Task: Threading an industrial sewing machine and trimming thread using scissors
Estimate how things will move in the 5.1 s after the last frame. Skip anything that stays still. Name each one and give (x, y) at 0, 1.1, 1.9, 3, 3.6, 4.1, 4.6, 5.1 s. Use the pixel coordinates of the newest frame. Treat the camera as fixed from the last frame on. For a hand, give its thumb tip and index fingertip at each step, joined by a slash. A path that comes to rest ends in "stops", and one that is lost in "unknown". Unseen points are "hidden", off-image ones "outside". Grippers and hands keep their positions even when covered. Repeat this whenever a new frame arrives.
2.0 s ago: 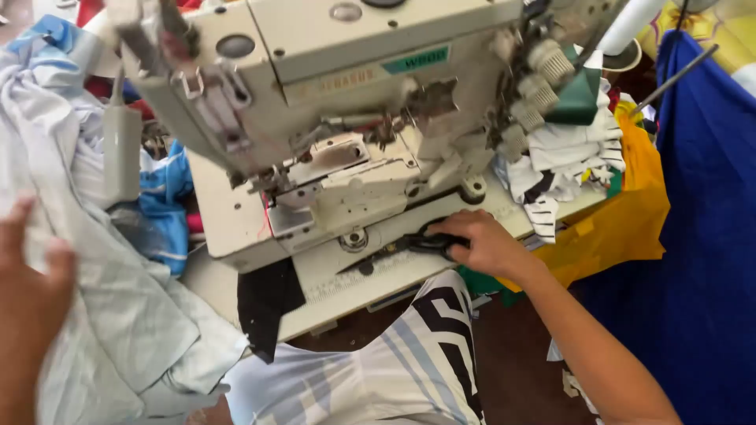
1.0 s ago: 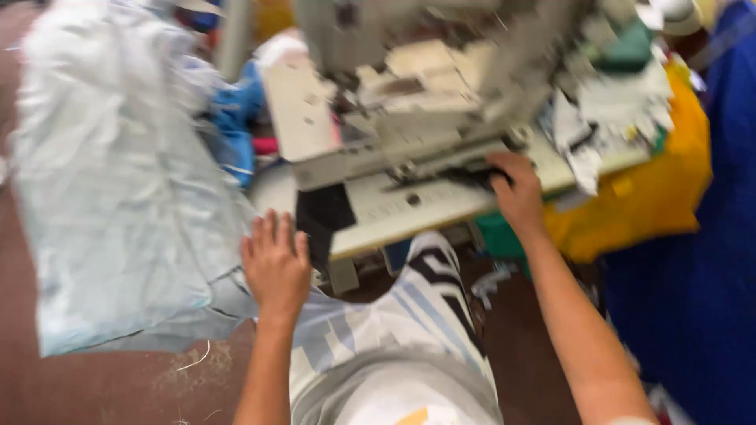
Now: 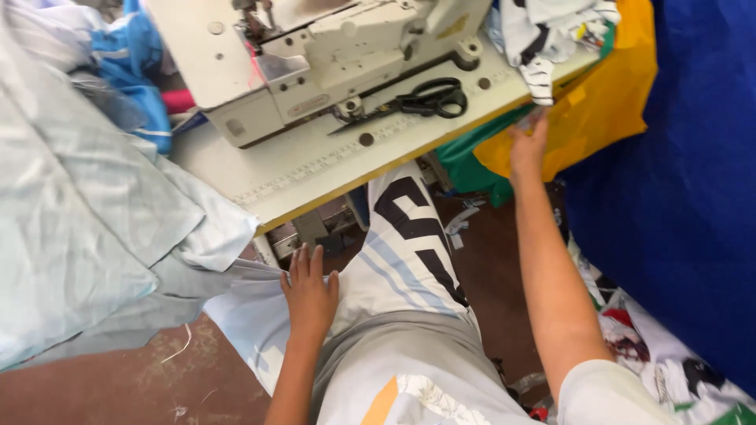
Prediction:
left hand: (334, 277)/(319, 248) (270, 185)/(252, 163) (302, 227)/(283, 158) unknown
right hand: (510, 125)/(542, 103) (521, 142)/(521, 120) (457, 328)/(453, 323) (546, 336)/(544, 331) (614, 276)/(613, 267) (618, 289)/(626, 279) (623, 271)/(623, 264) (563, 217)/(561, 209)

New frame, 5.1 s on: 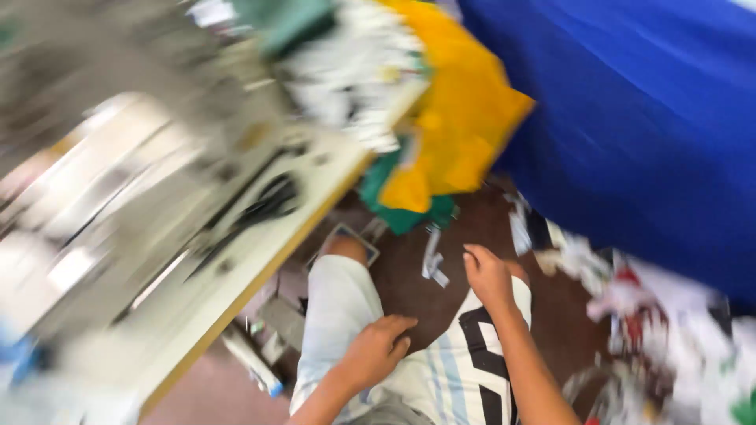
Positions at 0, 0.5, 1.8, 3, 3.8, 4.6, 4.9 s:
left hand: (406, 340)/(415, 322) outside outside outside outside/(77, 417) (111, 424)/(84, 411) outside
right hand: (468, 258)/(465, 249) (179, 346)/(180, 337) (169, 345)/(171, 342) (200, 192)/(196, 180) (158, 181)/(149, 196) (89, 247)/(136, 199) (25, 296)/(38, 283)

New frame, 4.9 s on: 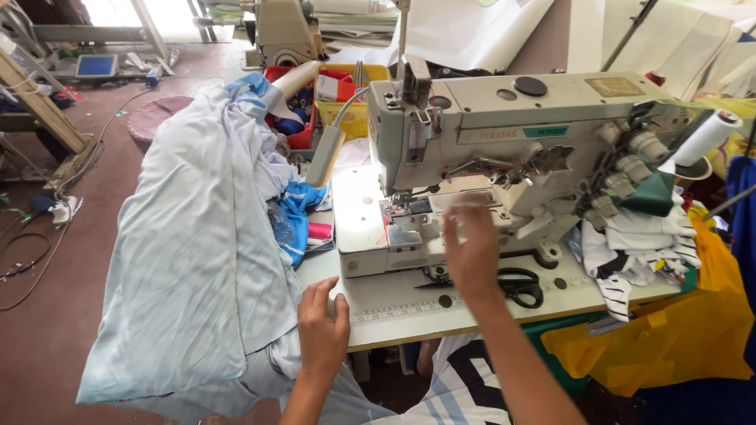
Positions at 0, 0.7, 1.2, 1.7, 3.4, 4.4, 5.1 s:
red thread: (386, 230) (385, 229) (384, 216) (385, 218) (407, 334) (404, 327) (384, 276)
left hand: (340, 299)/(338, 280) (339, 228)/(331, 203) (347, 220)/(334, 197) (364, 210)/(360, 193) (332, 192)/(334, 185) (410, 397)/(399, 406) (379, 314)/(392, 307)
right hand: (442, 214)/(445, 211) (403, 215)/(403, 222) (405, 215)/(401, 221) (406, 226)/(404, 235) (416, 398)/(419, 404) (407, 289)/(396, 275) (427, 396)/(419, 383)

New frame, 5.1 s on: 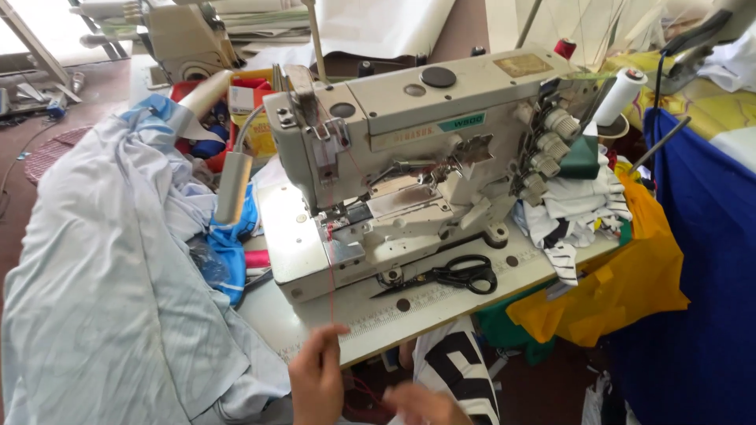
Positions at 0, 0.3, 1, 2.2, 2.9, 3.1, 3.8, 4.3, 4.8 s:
black scissors: (444, 276) (444, 276) (435, 276) (471, 300) (492, 318) (475, 334) (448, 337) (419, 365) (399, 376)
red thread: (332, 295) (332, 356) (362, 377) (365, 401) (332, 357) (319, 340) (278, 328) (292, 348) (294, 353)
thin dark thread: hidden hidden hidden (352, 308) (321, 248) (344, 293) (318, 240) (333, 309) (326, 307)
left hand: (331, 338)/(344, 327) (321, 371)/(327, 350) (373, 422)/(370, 414) (382, 424)/(377, 424) (337, 267)/(335, 284) (358, 354)/(353, 365) (341, 253)/(316, 258) (335, 345)/(338, 359) (327, 355)/(329, 380)
right hand: (400, 404)/(391, 392) (469, 281)/(457, 268) (469, 271)/(454, 260) (503, 318)/(492, 299) (515, 346)/(500, 332) (507, 361)/(501, 357) (480, 358)/(470, 371) (458, 379)/(442, 399) (431, 396)/(438, 394)

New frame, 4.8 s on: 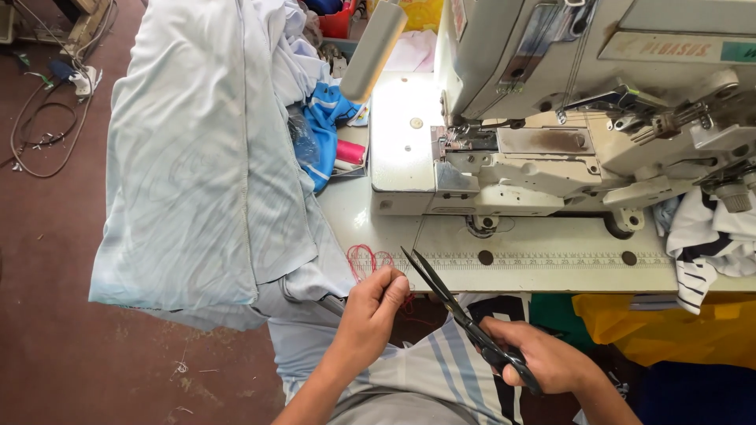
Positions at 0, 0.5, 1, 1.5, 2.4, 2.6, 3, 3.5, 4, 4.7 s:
black scissors: (475, 331) (488, 328) (547, 258) (548, 247) (569, 253) (569, 253) (569, 253) (569, 253) (569, 253) (544, 245)
red thread: (369, 262) (403, 303) (392, 307) hidden hidden hidden hidden hidden hidden hidden
thin dark thread: (418, 230) hidden hidden hidden (439, 178) (437, 181) (444, 177) (453, 202) (499, 263) (463, 201)
left hand: (405, 279)/(399, 303) (396, 270)/(388, 271) (436, 357)/(432, 339) (458, 185)/(430, 177) (447, 232)/(444, 244) (449, 235)/(449, 245) (438, 236)/(438, 247) (318, 142)/(313, 134) (505, 278)/(508, 273) (469, 221)/(469, 222)
right hand: (505, 366)/(498, 358) (508, 362)/(502, 351) (584, 294)/(567, 260) (587, 256)/(572, 231) (461, 147)/(447, 152) (454, 150)/(443, 159) (481, 143)/(476, 159) (462, 251)/(455, 264) (503, 274)/(491, 295) (590, 261)/(571, 245)

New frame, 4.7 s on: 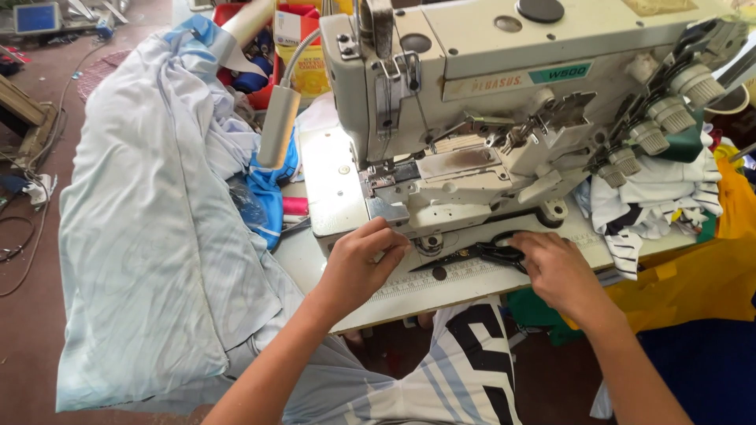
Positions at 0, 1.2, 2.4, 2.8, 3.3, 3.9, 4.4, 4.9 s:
black scissors: (482, 251) (424, 342) (492, 255) stops
metal tweezers: hidden hidden hidden hidden hidden (433, 316) (418, 322) (407, 283)
thin dark thread: (397, 230) (391, 227) (384, 227) (378, 225) (372, 223) stops
left hand: (406, 247)/(407, 247) (392, 243)/(393, 246) (387, 253)/(387, 253) (371, 251)/(373, 253) (366, 250)/(366, 250) (353, 240)/(358, 239) (361, 239)/(365, 239) (361, 236)/(366, 235)
right hand: (528, 256)/(510, 246) (443, 376)/(415, 381) (528, 272)/(508, 250) (617, 199)/(601, 204) (661, 134)/(657, 129) (430, 320)/(417, 303) (393, 316)/(387, 319) (387, 267)/(383, 257)

